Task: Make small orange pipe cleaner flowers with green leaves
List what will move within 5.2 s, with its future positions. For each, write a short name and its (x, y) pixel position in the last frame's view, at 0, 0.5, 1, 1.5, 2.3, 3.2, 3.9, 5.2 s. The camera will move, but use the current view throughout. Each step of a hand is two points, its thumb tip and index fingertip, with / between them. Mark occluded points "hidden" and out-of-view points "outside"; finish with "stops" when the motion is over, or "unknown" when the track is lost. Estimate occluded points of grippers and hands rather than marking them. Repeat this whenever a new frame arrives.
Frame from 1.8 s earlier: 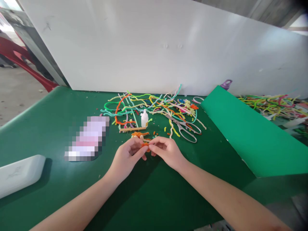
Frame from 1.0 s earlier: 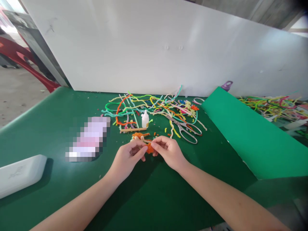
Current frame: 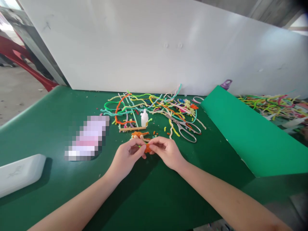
small orange pipe cleaner flower: (147, 148) (148, 148) (148, 149) (147, 148) (146, 142) (141, 139) (139, 137) (136, 136)
gray metal scissors: (181, 126) (181, 126) (181, 126) (181, 126) (181, 126) (182, 125) (192, 112) (153, 136)
left hand: (146, 146)/(147, 148) (146, 146)/(146, 148) (146, 146)/(147, 148) (146, 146)/(145, 148) (146, 144)/(146, 139) (141, 141)/(141, 136) (140, 139)/(137, 135) (138, 139)/(136, 134)
right hand: (150, 146)/(149, 145) (149, 146)/(148, 145) (150, 145)/(149, 146) (150, 144)/(148, 145) (153, 147)/(149, 144) (184, 130)/(187, 126) (190, 117)/(196, 113) (153, 151)/(160, 133)

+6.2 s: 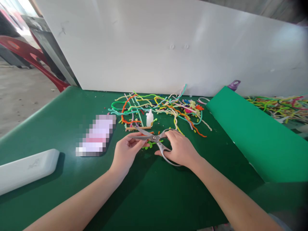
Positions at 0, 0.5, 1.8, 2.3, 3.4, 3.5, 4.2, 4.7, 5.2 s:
small orange pipe cleaner flower: (144, 137) (144, 137) (145, 137) (144, 136) (157, 155) (157, 155) (157, 156) (157, 156) (156, 154)
gray metal scissors: (158, 139) (158, 138) (160, 137) (166, 130) (184, 129) stops
left hand: (146, 139)/(144, 134) (146, 138)/(145, 136) (143, 138)/(144, 134) (143, 137)/(143, 132) (151, 153)/(154, 156) (150, 152)/(155, 155) (155, 156)/(154, 157) (155, 156)/(154, 158) (151, 151)/(154, 150)
right hand: (158, 150)/(163, 138) (158, 149)/(164, 140) (162, 146)/(167, 137) (169, 138)/(176, 136) (168, 137)/(165, 136) (163, 144)/(161, 143) (158, 155)/(157, 156) (158, 153)/(157, 154) (155, 158)/(156, 153)

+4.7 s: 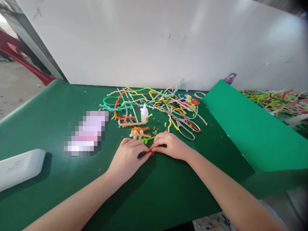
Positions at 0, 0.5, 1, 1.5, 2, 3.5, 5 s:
left hand: (150, 152)/(148, 154) (145, 147)/(149, 146) (145, 147)/(149, 147) (146, 146)/(149, 147) (152, 154)/(151, 156) (144, 142)/(145, 150) (146, 145)/(147, 149)
right hand: (152, 148)/(151, 149) (150, 154)/(151, 149) (152, 152)/(152, 151) (153, 151)/(154, 149) (153, 151)/(155, 151) (154, 158)/(151, 149) (161, 146)/(153, 143)

